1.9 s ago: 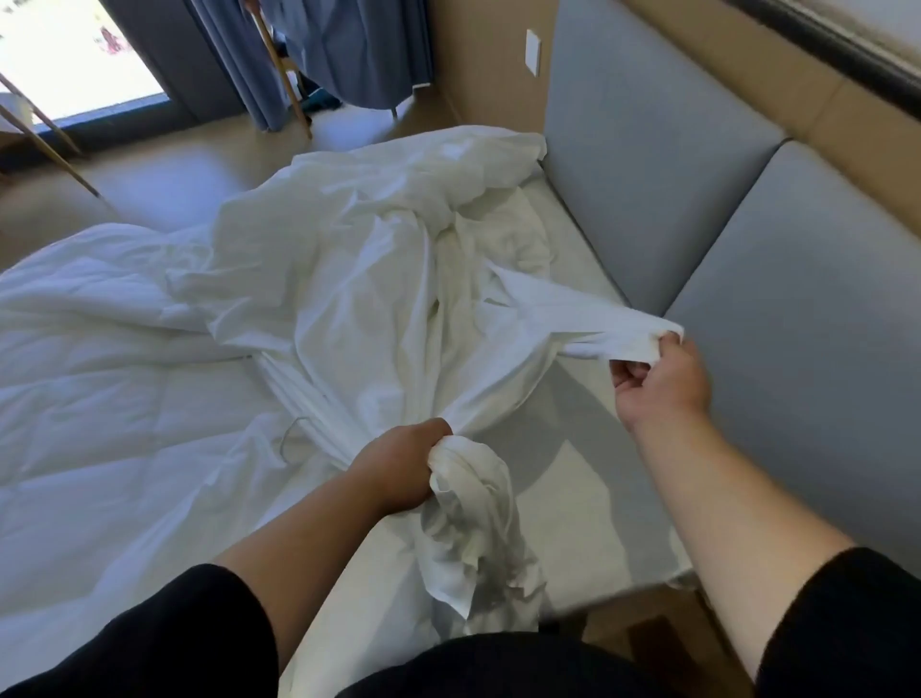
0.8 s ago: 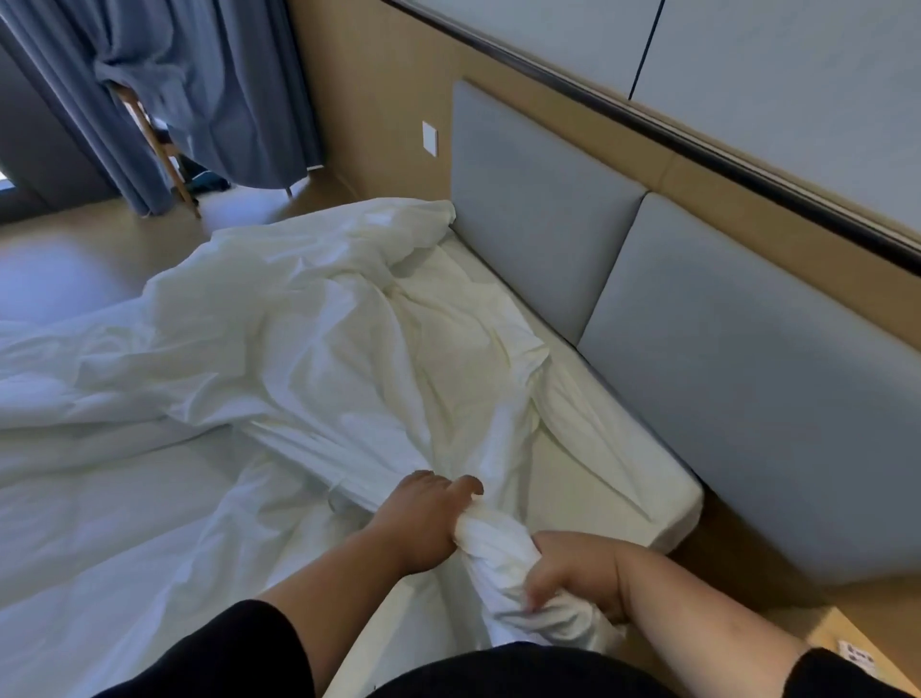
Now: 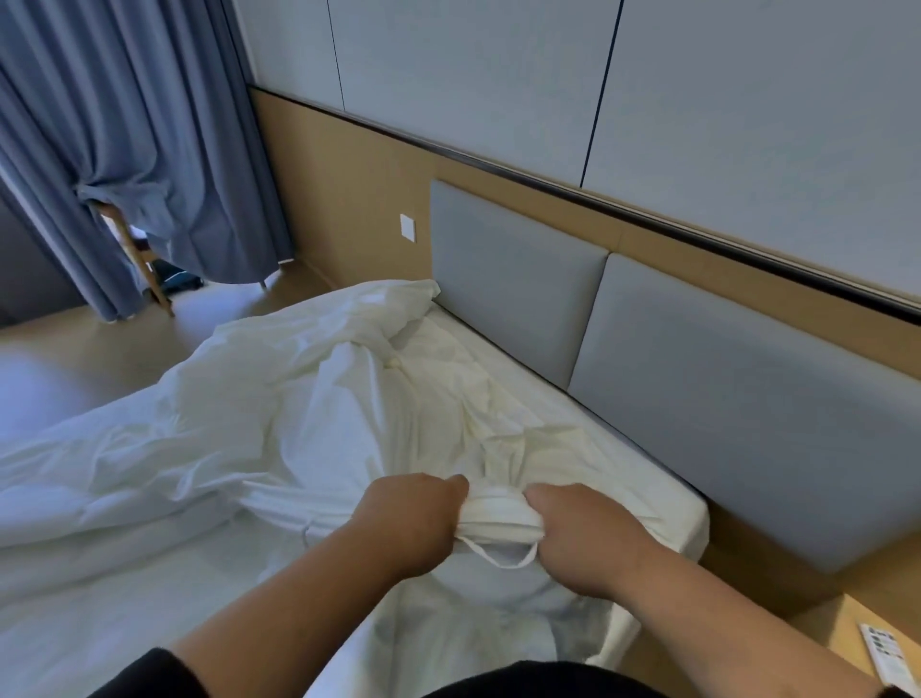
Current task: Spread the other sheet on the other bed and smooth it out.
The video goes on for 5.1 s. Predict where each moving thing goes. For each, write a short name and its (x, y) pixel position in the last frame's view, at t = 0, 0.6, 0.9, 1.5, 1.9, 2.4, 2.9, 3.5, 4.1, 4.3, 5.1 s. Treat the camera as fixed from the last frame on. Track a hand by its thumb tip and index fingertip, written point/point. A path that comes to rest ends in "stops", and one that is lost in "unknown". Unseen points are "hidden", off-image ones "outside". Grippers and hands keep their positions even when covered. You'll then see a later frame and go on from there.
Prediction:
white duvet cover sheet: (345, 410) (369, 420) (374, 415) (383, 405) (386, 405) (399, 395) (398, 395) (382, 406) (388, 411) stops
left hand: (454, 523)/(453, 500) (490, 541)/(481, 549) (508, 560)/(505, 528) (486, 579)/(483, 546) (483, 551)/(474, 549) (498, 516)/(497, 511) (521, 523)/(492, 530) (518, 544)/(527, 533) (450, 499)/(464, 484) (463, 514)/(474, 508) (497, 544)/(504, 491)
right hand: (547, 534)/(528, 531) (558, 618)/(545, 594) (537, 574)/(499, 535) (541, 560)/(529, 562) (557, 604)/(549, 562) (572, 569)/(532, 562) (509, 550)/(516, 445) (568, 591)/(567, 584) (530, 565)/(520, 549) (536, 585)/(514, 561) (519, 571)/(515, 557)

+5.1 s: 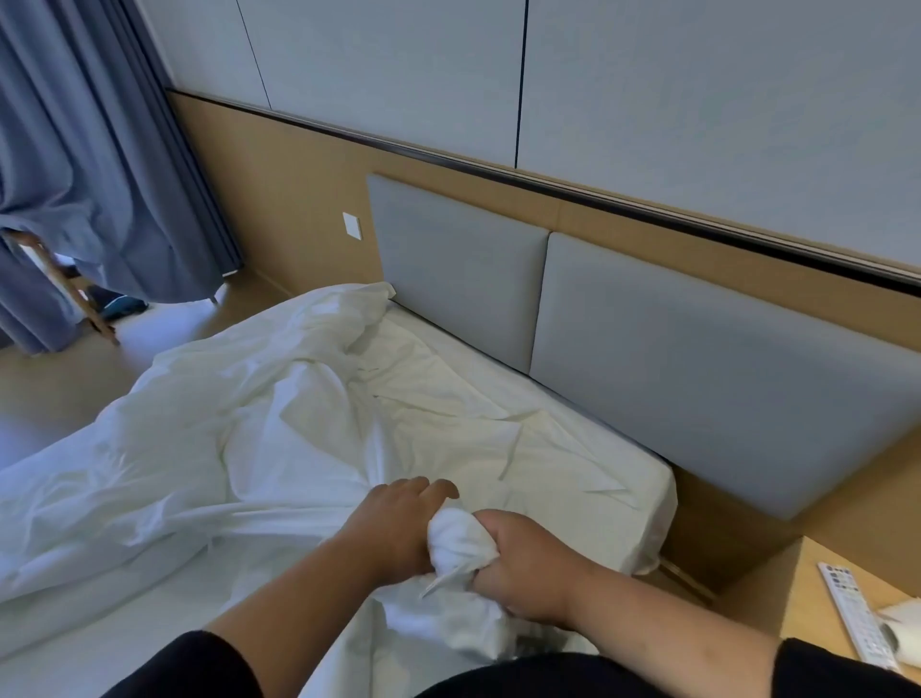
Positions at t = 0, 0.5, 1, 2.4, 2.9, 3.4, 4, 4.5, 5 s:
white duvet cover sheet: (309, 432) (311, 423) (302, 402) (341, 445) (395, 402) (407, 405) (447, 361) (425, 378) (400, 400)
left hand: (447, 549)/(452, 493) (403, 511)/(400, 510) (455, 430)/(440, 421) (438, 565)/(395, 599) (461, 469)/(460, 474) (459, 504)/(486, 500) (540, 440)/(543, 461) (507, 458)/(481, 448) (497, 485)/(469, 469)
right hand: (462, 579)/(456, 565) (496, 590)/(476, 569) (437, 487)/(471, 370) (508, 590)/(484, 550) (515, 486)/(505, 518) (512, 475)/(488, 470) (562, 504)/(549, 507) (508, 440)/(498, 469) (508, 434)/(506, 444)

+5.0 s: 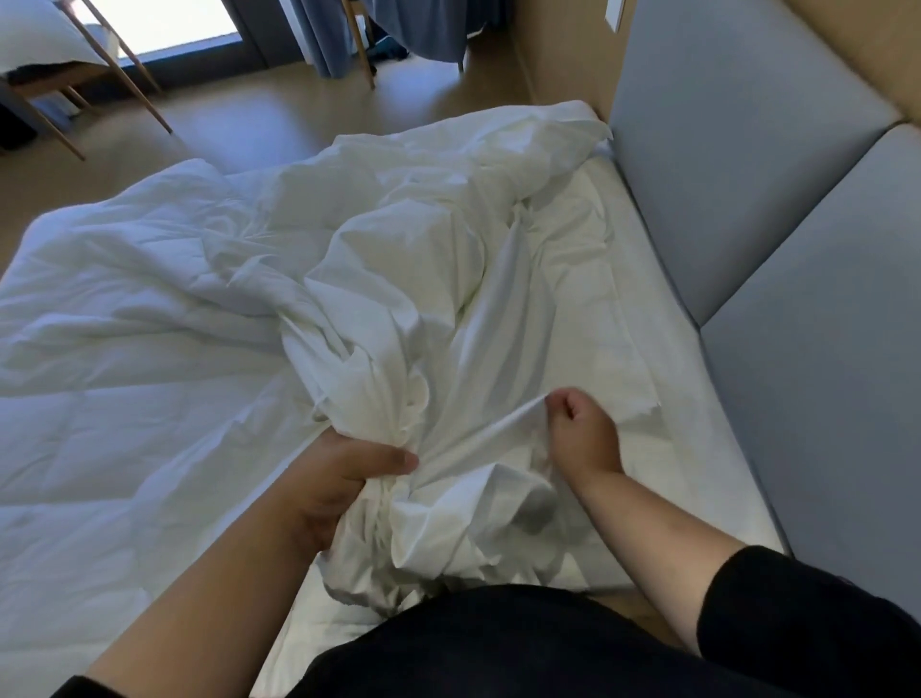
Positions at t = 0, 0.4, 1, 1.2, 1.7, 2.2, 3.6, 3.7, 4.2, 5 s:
white duvet cover sheet: (424, 295) (405, 282) (416, 276) (407, 274) (323, 285) (333, 299) (278, 385) (245, 403) (151, 429) (236, 417)
left hand: (416, 470)/(429, 423) (375, 409)/(422, 399) (449, 422)/(474, 409) (435, 369)/(481, 416) (301, 497)/(339, 468) (375, 486)/(401, 470) (274, 567)/(273, 510) (243, 597)/(245, 541) (135, 610)/(150, 586) (148, 541)/(160, 556)
right hand: (553, 400)/(544, 408) (409, 392)/(415, 423) (472, 431)/(449, 420) (420, 423)/(424, 417) (361, 472)/(386, 421) (323, 579)/(362, 542) (249, 604)/(277, 587) (228, 611)/(268, 603) (127, 615)/(159, 613) (151, 538)/(189, 532)

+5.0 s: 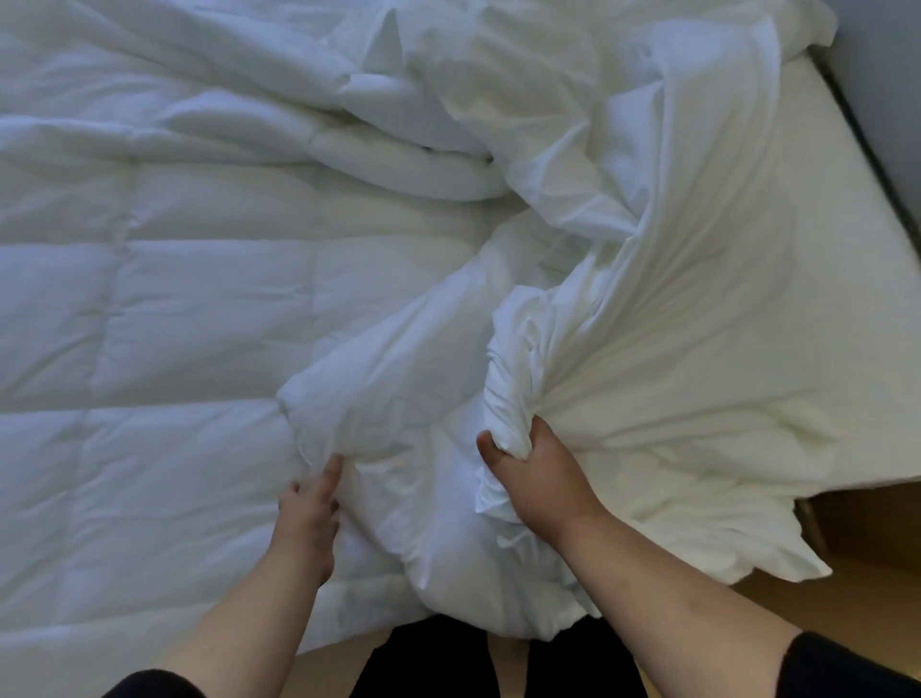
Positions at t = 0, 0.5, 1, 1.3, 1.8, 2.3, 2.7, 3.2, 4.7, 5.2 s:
white duvet cover sheet: (648, 245) (847, 96) outside outside outside outside outside outside outside outside
white quilted duvet: (216, 324) (214, 249) outside outside (810, 268) (869, 292) outside outside outside outside
left hand: (341, 452)/(324, 474) (527, 413)/(530, 371) outside outside outside outside outside outside outside outside
right hand: (480, 435)/(492, 429) (777, 465)/(759, 424) outside outside outside outside outside outside outside outside

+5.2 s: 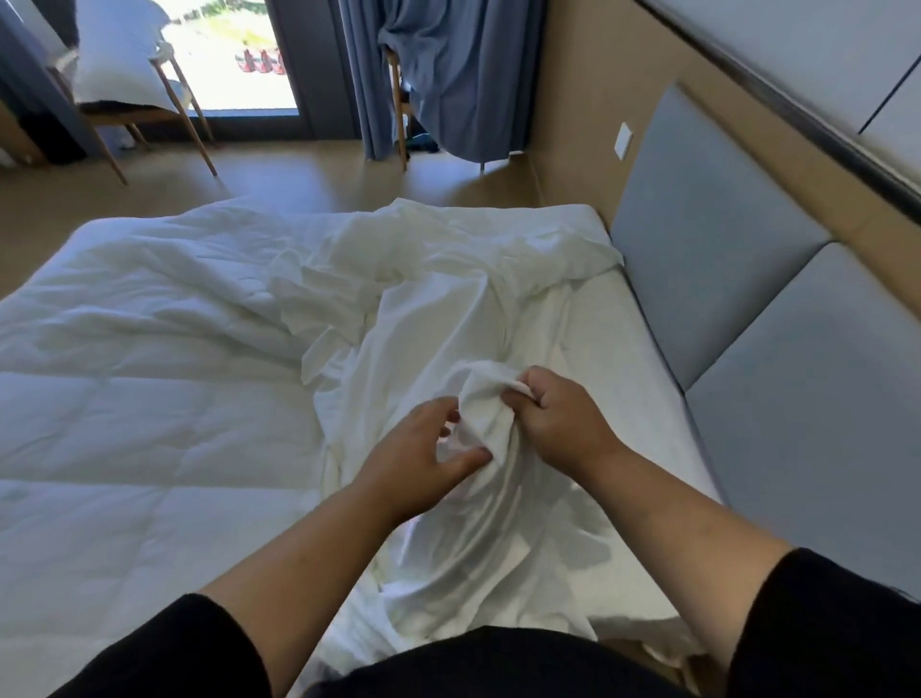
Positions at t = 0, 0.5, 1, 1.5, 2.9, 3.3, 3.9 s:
white duvet cover sheet: (432, 345) (448, 336) (375, 299) (400, 309) (401, 330) (410, 317) (392, 308)
left hand: (485, 449)/(471, 420) (471, 401)/(466, 417) (415, 423)/(434, 422) (415, 424)/(440, 423) (396, 462)/(416, 463) (467, 398)/(453, 413) (427, 416)/(431, 423)
right hand: (506, 391)/(514, 404) (545, 433)/(550, 419) (402, 384)/(385, 367) (525, 442)/(513, 457) (461, 448)/(485, 406) (460, 409)/(464, 408) (471, 398)/(464, 405)

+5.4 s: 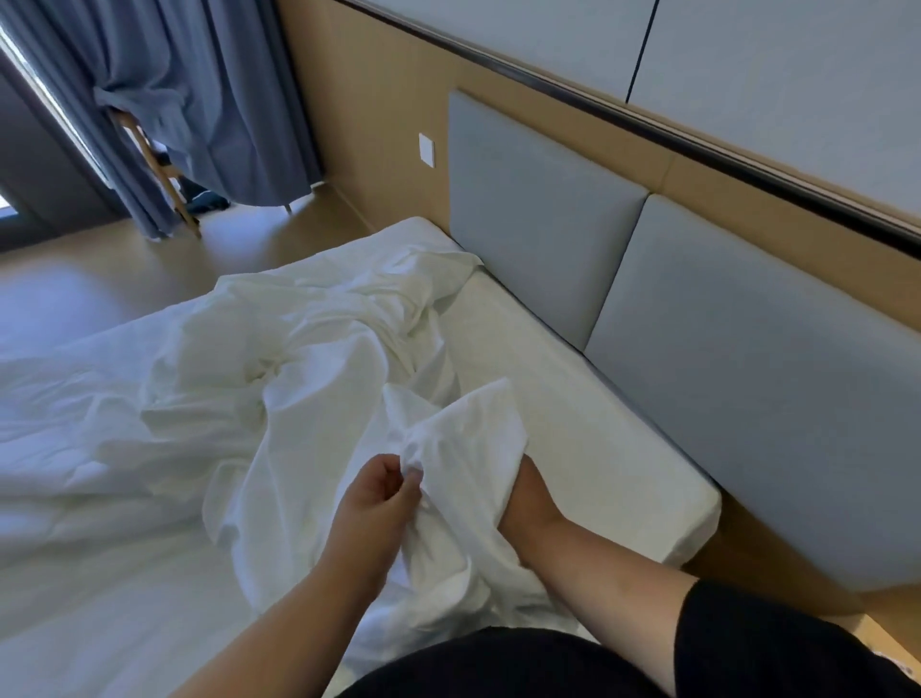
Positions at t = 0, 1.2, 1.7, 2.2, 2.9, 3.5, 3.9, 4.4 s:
white duvet cover sheet: (345, 410) (337, 397) (312, 396) (312, 394) (313, 385) (311, 373) (325, 383) (317, 391)
left hand: (415, 467)/(419, 479) (385, 460)/(395, 474) (454, 483)/(462, 495) (398, 468)/(394, 454) (402, 442)/(408, 428) (371, 371)/(362, 389) (370, 436)/(349, 454) (419, 463)/(415, 484)
right hand: (473, 465)/(458, 481) (425, 430)/(417, 446) unknown

